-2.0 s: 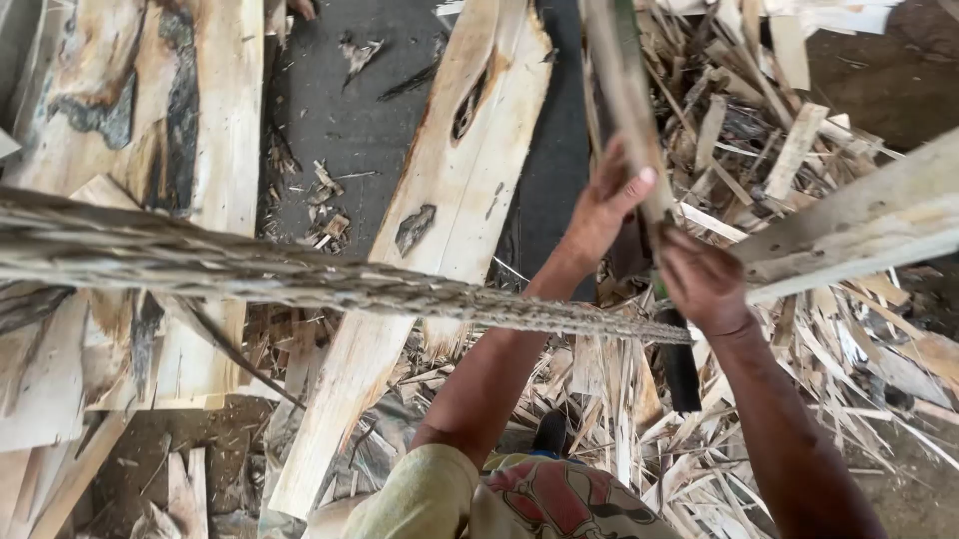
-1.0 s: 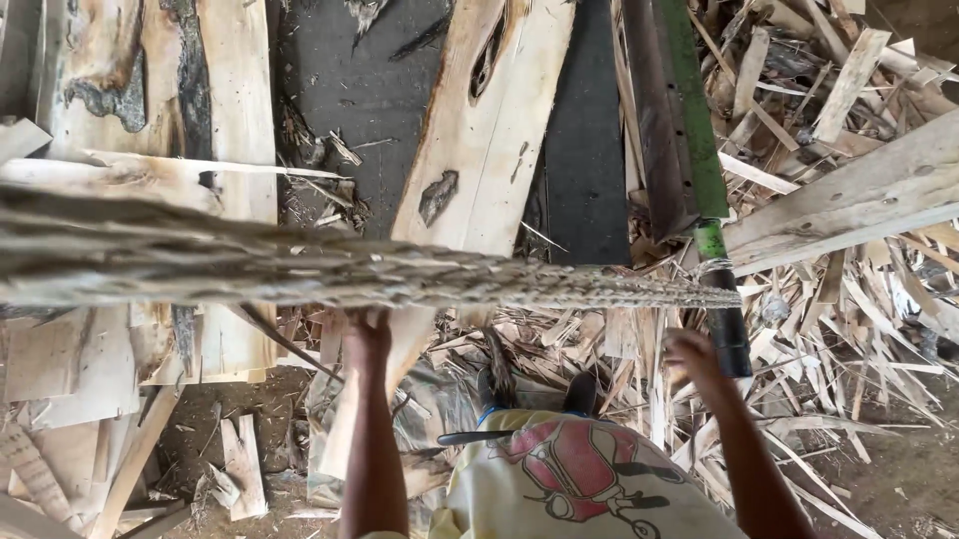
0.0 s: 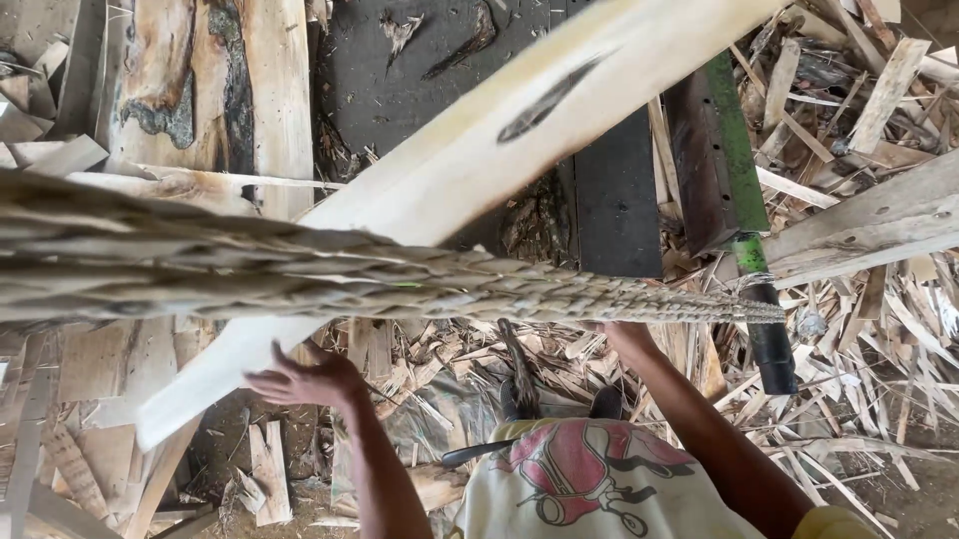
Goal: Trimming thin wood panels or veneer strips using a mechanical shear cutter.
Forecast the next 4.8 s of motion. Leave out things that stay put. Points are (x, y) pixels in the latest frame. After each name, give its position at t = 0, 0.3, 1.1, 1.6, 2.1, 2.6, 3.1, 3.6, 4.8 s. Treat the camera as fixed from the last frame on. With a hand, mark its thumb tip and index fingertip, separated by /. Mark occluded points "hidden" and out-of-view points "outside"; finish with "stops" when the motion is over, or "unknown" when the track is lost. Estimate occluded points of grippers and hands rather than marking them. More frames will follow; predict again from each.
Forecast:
pale veneer strip with a long knot hole: (450, 172) (452, 177) (397, 179) (479, 126) (627, 123) (628, 152) (619, 158) (603, 137) (604, 125)
green shear blade lever with black handle: (746, 247) (746, 247) (746, 247) (746, 247) (746, 247) (746, 247) (772, 246) (767, 248) (716, 283)
left hand: (306, 332)/(298, 332) (412, 299)/(411, 295) (170, 121)/(170, 84) (374, 8)/outside (585, 287)/(583, 282) (585, 297)/(578, 286) (576, 327)/(571, 317) (562, 278)/(559, 276) (564, 262)/(547, 239)
right hand: (590, 302)/(583, 308) (615, 313)/(611, 312) (705, 244)/(659, 243) (721, 382)/(687, 314) (640, 291)/(666, 252) (697, 315)/(695, 295) (755, 350)/(768, 311) (751, 340)/(774, 307) (701, 326)/(715, 304)

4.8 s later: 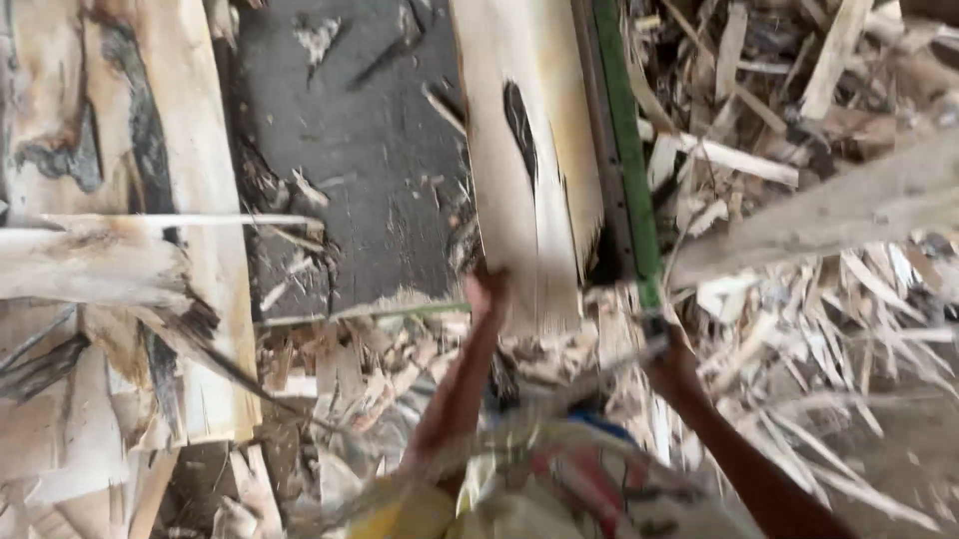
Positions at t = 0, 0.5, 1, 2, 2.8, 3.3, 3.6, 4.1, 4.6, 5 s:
pale veneer strip with a long knot hole: (532, 120) (525, 124) (516, 141) (481, 154) (508, 143) (491, 178) (525, 174) (507, 163) (507, 158) (515, 174)
green shear blade lever with black handle: (649, 287) (673, 285) (671, 278) (671, 298) (665, 298) (687, 299) (673, 301) (666, 295) (648, 279) (637, 283)
left hand: (500, 272)/(481, 249) (485, 279)/(487, 268) (465, 309)/(467, 306) (503, 294)/(503, 273) (514, 308)/(513, 304) (510, 399)/(496, 401) (531, 377)/(521, 372) (536, 352)/(536, 339) (521, 366)/(534, 348) (543, 351)/(544, 342)
right hand: (637, 332)/(650, 307) (663, 355)/(679, 329) (655, 345)/(676, 319) (653, 359)/(664, 335) (653, 363)/(666, 331) (699, 381)/(695, 333) (683, 376)/(684, 325) (677, 373)/(683, 323) (665, 361)/(672, 310) (651, 355)/(660, 313)

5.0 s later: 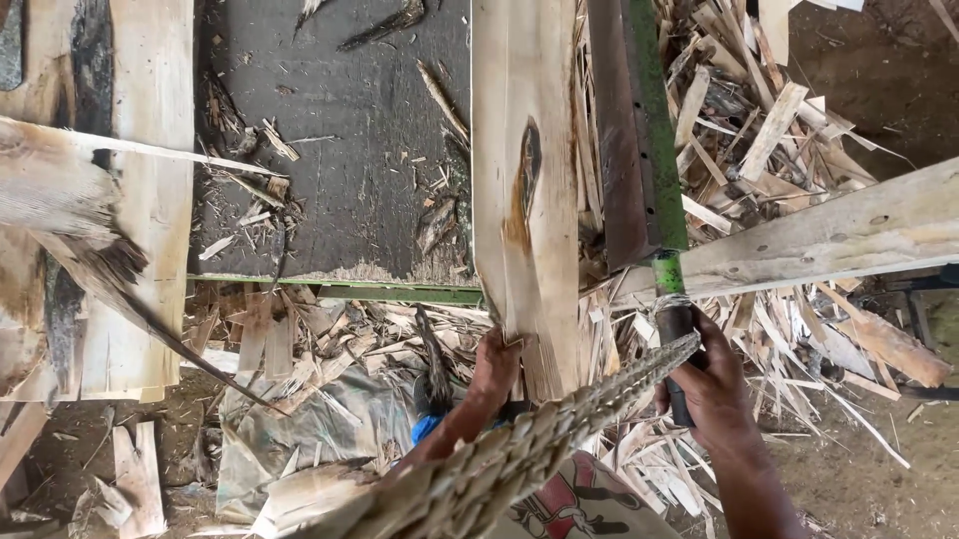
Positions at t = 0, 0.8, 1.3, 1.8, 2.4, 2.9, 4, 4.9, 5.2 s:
pale veneer strip with a long knot hole: (524, 157) (540, 149) (535, 116) (540, 111) (516, 108) (509, 136) (511, 137) (548, 163) (527, 164)
green shear blade lever with black handle: (667, 271) (669, 266) (675, 259) (682, 261) (637, 278) (668, 270) (685, 280) stops
left hand: (528, 341)/(529, 332) (549, 324)/(549, 324) (541, 258)/(541, 257) (540, 242)/(544, 242) (508, 237)/(514, 230) (484, 299)/(487, 300) (490, 311)/(445, 283) (491, 284)/(514, 281) (475, 293)/(497, 293)
right hand: (662, 348)/(669, 308) (652, 346)/(678, 305) (664, 331)/(678, 291) (667, 340)/(680, 302) (629, 350)/(635, 323) (661, 342)/(656, 317) (540, 365)/(569, 324) (512, 390)/(532, 336) (571, 356)/(592, 330)

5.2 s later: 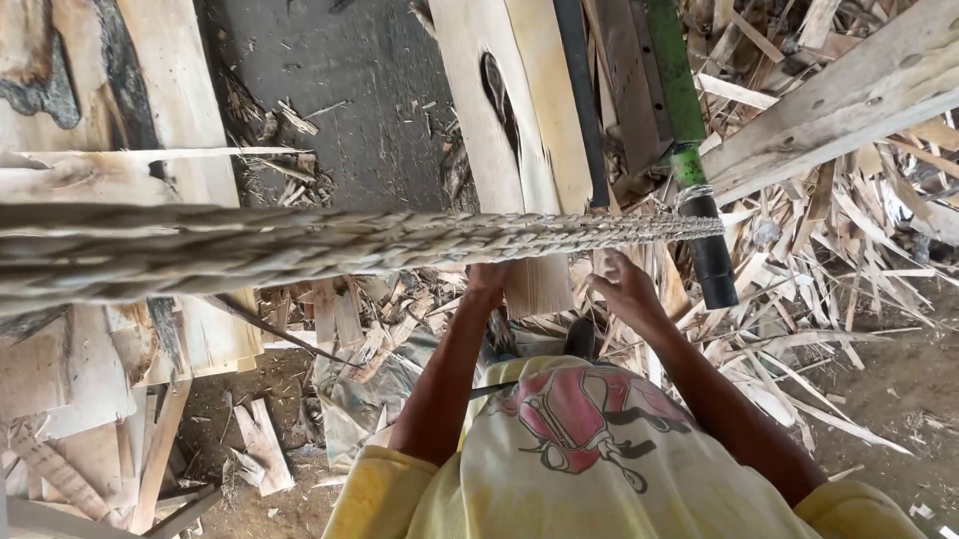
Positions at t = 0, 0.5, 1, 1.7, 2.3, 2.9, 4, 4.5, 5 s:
pale veneer strip with a long knot hole: (514, 97) (512, 96) (515, 90) (514, 83) (518, 86) (473, 107) (455, 197) (376, 161) (425, 192)
green shear blade lever with black handle: (686, 165) (686, 165) (686, 165) (686, 165) (686, 165) (686, 165) (664, 161) (659, 157) (643, 159)
left hand: (488, 235)/(512, 234) (510, 239)/(510, 235) (533, 263)/(508, 243) (503, 223)/(512, 226) (483, 186)/(485, 185) (463, 218)/(458, 208) (326, 280)/(313, 255) (248, 195)/(241, 182) (322, 239)/(314, 228)
right hand: (587, 274)/(607, 247) (568, 282)/(564, 267) (563, 278)/(563, 268) (567, 289)/(567, 278) (568, 305)/(569, 299) (587, 307)/(573, 293) (703, 218)/(665, 216) (659, 256)/(668, 204) (653, 249)/(659, 202)

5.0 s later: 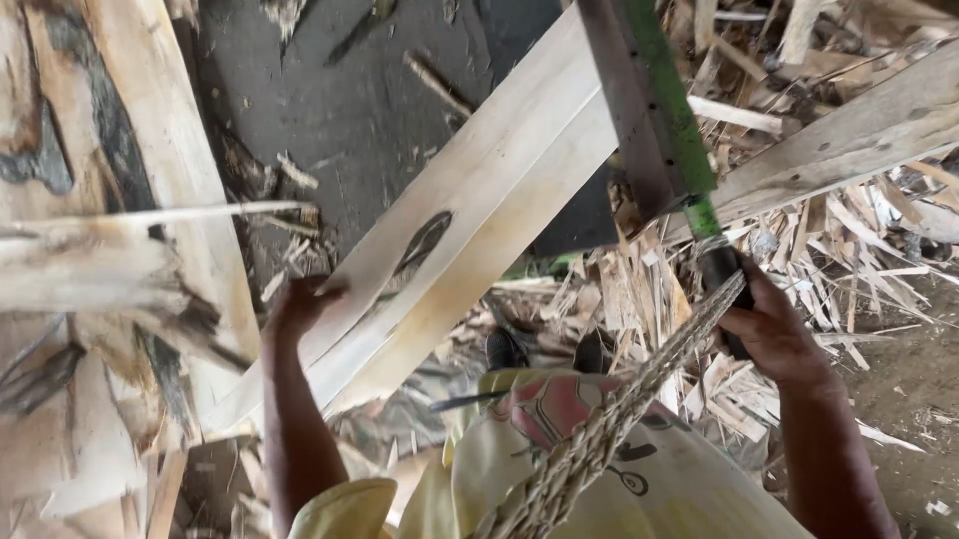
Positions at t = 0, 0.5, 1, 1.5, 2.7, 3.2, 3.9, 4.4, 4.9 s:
pale veneer strip with a long knot hole: (450, 232) (469, 213) (418, 204) (409, 165) (371, 319) (354, 233) (310, 263) (415, 271) (443, 264)
green shear blade lever with black handle: (700, 216) (710, 215) (719, 218) (706, 226) (706, 226) (706, 226) (706, 226) (719, 210) (695, 220)
left hand: (347, 290)/(336, 276) (382, 303)/(377, 299) (396, 317)/(340, 288) (368, 299)/(367, 289) (231, 460)/(230, 437) (287, 306)/(299, 305) (263, 288)/(264, 282) (414, 303)/(418, 294) (463, 295)/(456, 288)
right hand: (712, 307)/(712, 254) (720, 298)/(710, 256) (723, 314)/(724, 258) (733, 355)/(747, 339) (474, 249)/(455, 256) (498, 224)/(484, 220) (577, 288)/(555, 279) (734, 306)/(714, 273) (686, 300)/(709, 254)

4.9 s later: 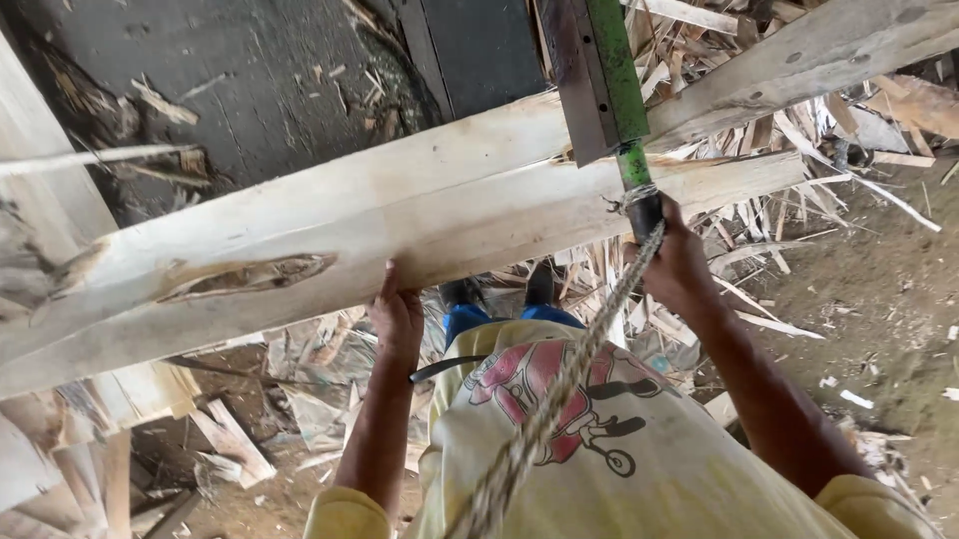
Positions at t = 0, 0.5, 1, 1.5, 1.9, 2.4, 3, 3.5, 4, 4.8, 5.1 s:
pale veneer strip with a long knot hole: (360, 232) (349, 232) (338, 240) (342, 265) (281, 214) (140, 265) (177, 170) (189, 182) (99, 211) (362, 79) (356, 69)
green shear blade lever with black handle: (632, 162) (640, 139) (585, 166) (640, 131) (648, 137) (641, 135) (605, 166) (613, 155) (617, 141) (633, 138) (633, 138)
left hand: (387, 266)/(380, 257) (386, 265)/(378, 256) (388, 279)/(377, 270) (378, 271)/(365, 261) (325, 272)/(325, 260) (110, 300)/(113, 292) (213, 184)/(221, 185) (224, 193)/(227, 194) (165, 218)/(163, 220) (371, 213)/(370, 206) (397, 251)/(396, 253)
right hand: (626, 251)/(648, 199) (633, 241)/(662, 186) (587, 237)/(606, 207) (641, 236)/(662, 197) (643, 247)/(655, 204) (639, 238)/(652, 224) (612, 240)/(624, 203) (615, 225)/(628, 193) (613, 227)/(614, 208) (516, 232)/(526, 210) (512, 233)/(524, 230)

